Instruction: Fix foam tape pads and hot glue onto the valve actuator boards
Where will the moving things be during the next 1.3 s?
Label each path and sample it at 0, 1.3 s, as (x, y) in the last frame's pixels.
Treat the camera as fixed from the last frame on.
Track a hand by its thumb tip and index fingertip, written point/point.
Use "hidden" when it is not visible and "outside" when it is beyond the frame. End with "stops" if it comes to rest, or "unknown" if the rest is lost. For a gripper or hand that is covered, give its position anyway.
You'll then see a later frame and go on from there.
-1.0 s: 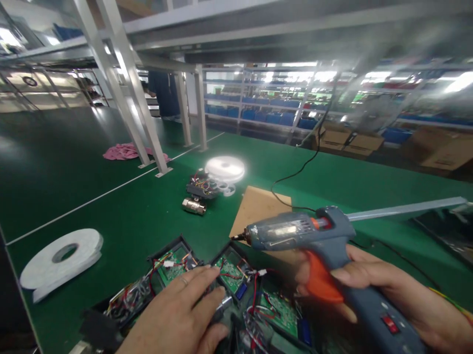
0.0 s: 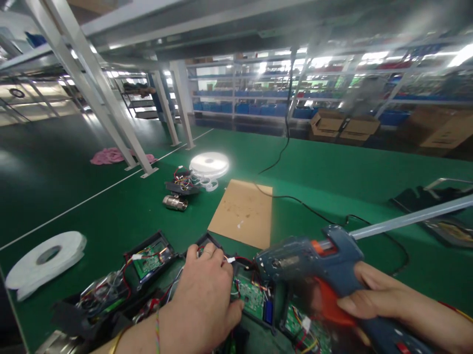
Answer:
blue hot glue gun with orange trigger: (330, 265) (318, 283)
left hand: (242, 298)/(228, 284) (230, 302)/(235, 316)
right hand: (339, 301)/(323, 296) (327, 320)/(314, 306)

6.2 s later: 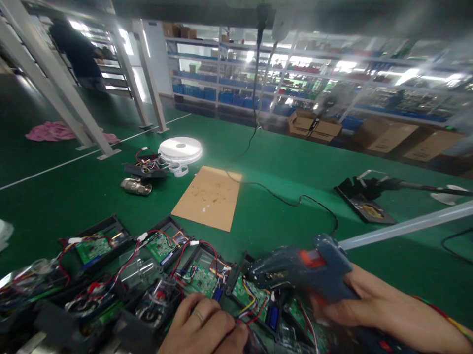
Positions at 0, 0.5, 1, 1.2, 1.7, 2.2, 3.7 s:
blue hot glue gun with orange trigger: (319, 275) (320, 276) (324, 278) (325, 279) (327, 282) (369, 295) (403, 325)
right hand: (326, 307)/(320, 300) (326, 310)/(318, 297) (332, 315)/(327, 306) (331, 311)/(328, 304) (335, 321)/(325, 309) (393, 353)/(344, 320) outside

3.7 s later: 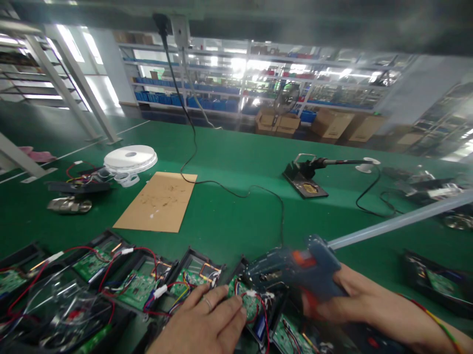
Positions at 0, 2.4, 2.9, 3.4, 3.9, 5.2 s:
blue hot glue gun with orange trigger: (309, 274) hidden hidden outside (398, 345) (407, 353)
left hand: (237, 333)/(245, 313) outside/(245, 312) (278, 353)/(276, 340) outside/(296, 340) outside outside

